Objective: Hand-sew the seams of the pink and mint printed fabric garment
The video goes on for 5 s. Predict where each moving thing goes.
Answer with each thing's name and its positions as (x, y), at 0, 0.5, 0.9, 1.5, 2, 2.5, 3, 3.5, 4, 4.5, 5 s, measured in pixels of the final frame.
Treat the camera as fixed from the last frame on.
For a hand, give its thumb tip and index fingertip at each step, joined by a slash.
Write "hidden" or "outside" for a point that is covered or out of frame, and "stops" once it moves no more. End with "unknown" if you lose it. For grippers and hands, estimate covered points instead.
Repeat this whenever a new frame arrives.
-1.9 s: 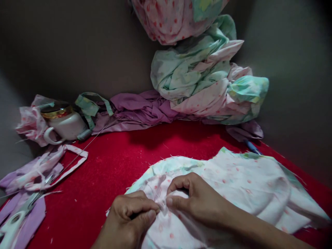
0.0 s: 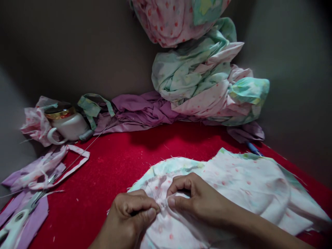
pink and mint printed fabric garment: (220, 195) (221, 195) (230, 195) (220, 198) (220, 197) (220, 199) (222, 196) (221, 199) (221, 198) (213, 196) (219, 195)
sewing needle with thread: (162, 207) (161, 201) (173, 194) (135, 151) (133, 152) (158, 185) (150, 176) (149, 169) (124, 214) hidden hidden
left hand: (157, 212)/(163, 220) (157, 207)/(161, 194) (169, 201)/(174, 212) (138, 150)/(137, 163) (136, 162)/(138, 157) (155, 183)/(154, 179) (153, 182)/(151, 181) (149, 175)/(149, 167) (126, 220)/(125, 232) (118, 228)/(111, 241) (124, 215)/(121, 225)
right hand: (171, 203)/(167, 206) (171, 202)/(166, 205) (171, 201)/(167, 205) (166, 201)/(166, 212) (168, 202)/(167, 211) (167, 201)/(168, 212) (175, 196)/(188, 207) (169, 189)/(173, 199) (179, 176)/(180, 183) (177, 175)/(185, 188) (175, 173)/(175, 183)

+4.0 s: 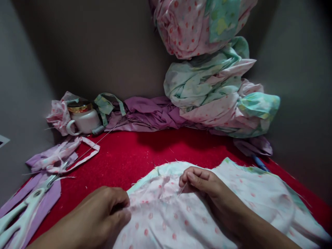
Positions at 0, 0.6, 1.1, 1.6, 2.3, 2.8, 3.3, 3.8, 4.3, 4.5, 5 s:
pink and mint printed fabric garment: (223, 202) (216, 199) (221, 199) (235, 206) (225, 204) (223, 203) (218, 202) (218, 204) stops
sewing needle with thread: (129, 205) hidden hidden hidden (132, 132) (155, 188) (172, 199) (168, 203) stops
left hand: (130, 211)/(128, 222) (122, 217)/(115, 227) (129, 206)/(125, 214) unknown
right hand: (184, 176)/(184, 184) (182, 176)/(188, 189) (180, 173)/(179, 183) (186, 177)/(171, 167) (177, 198)/(173, 200) (180, 214)/(192, 207) (180, 205)/(179, 211) (179, 204)/(180, 211) (180, 205)/(177, 206) (180, 204)/(177, 206) (178, 201)/(177, 203)

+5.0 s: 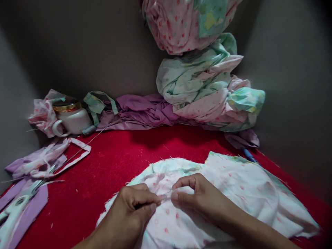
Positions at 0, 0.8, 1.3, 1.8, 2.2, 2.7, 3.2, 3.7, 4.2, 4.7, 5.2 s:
sewing needle with thread: (163, 199) (165, 199) (165, 199) (164, 197) (165, 198) (163, 197) (178, 192) (149, 152) (150, 154) (154, 163) (163, 177)
left hand: (158, 206)/(165, 221) (160, 205)/(168, 213) (159, 205)/(167, 211) (158, 203)/(165, 210) (162, 206)/(166, 215) (160, 199)/(164, 186) (172, 194)/(178, 206) (154, 151)/(153, 163) (157, 162)/(154, 160) (152, 170)/(149, 166) (164, 179)/(161, 181)

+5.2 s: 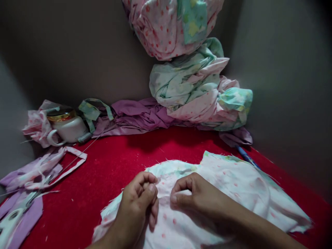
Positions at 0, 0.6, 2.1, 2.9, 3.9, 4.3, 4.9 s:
sewing needle with thread: (157, 181) (166, 206) (165, 200) (166, 202) stops
left hand: (157, 183)/(156, 185) (158, 207)/(164, 221) (158, 208)/(167, 217) (159, 208)/(167, 216) (161, 206)/(169, 210) (161, 210)/(168, 211) (164, 207)/(170, 216)

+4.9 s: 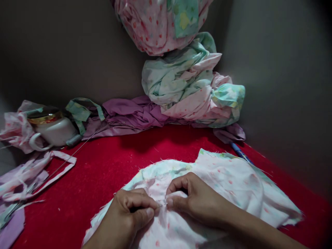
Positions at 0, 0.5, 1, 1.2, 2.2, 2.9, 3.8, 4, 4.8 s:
sewing needle with thread: (162, 205) (163, 205) (162, 205) (161, 205) (162, 205) (166, 190) (139, 153) (142, 155) (165, 195)
left hand: (157, 212)/(164, 221) (155, 211)/(164, 216) (155, 211)/(165, 218) (157, 211)/(168, 222) (159, 210)/(162, 212) (163, 182)/(163, 195) (141, 161)/(141, 158) (144, 164)/(145, 163) (157, 195)/(163, 203)
right hand: (171, 205)/(167, 206) (176, 204)/(173, 205) (175, 205)/(172, 208) (173, 206)/(168, 209) (170, 206)/(168, 208) (171, 203)/(168, 203) (165, 200)/(169, 207) (166, 200)/(168, 207) (179, 197)/(180, 200)

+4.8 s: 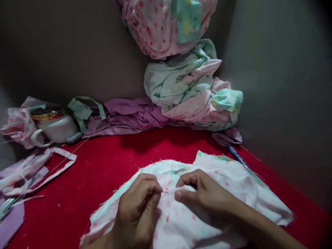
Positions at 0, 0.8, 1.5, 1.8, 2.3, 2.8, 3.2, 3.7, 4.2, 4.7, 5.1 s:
sewing needle with thread: (164, 192) (166, 198) (166, 197) (166, 198) (166, 199) (168, 196) (167, 196) (169, 196) (169, 197) stops
left hand: (157, 193)/(162, 200) (161, 204)/(163, 224) (160, 203)/(166, 216) (158, 202)/(166, 216) (159, 206)/(165, 219) (163, 202)/(175, 205) (163, 201)/(173, 210) (162, 199)/(171, 210) (165, 200)/(170, 214) (165, 200)/(171, 213) (164, 202)/(168, 216)

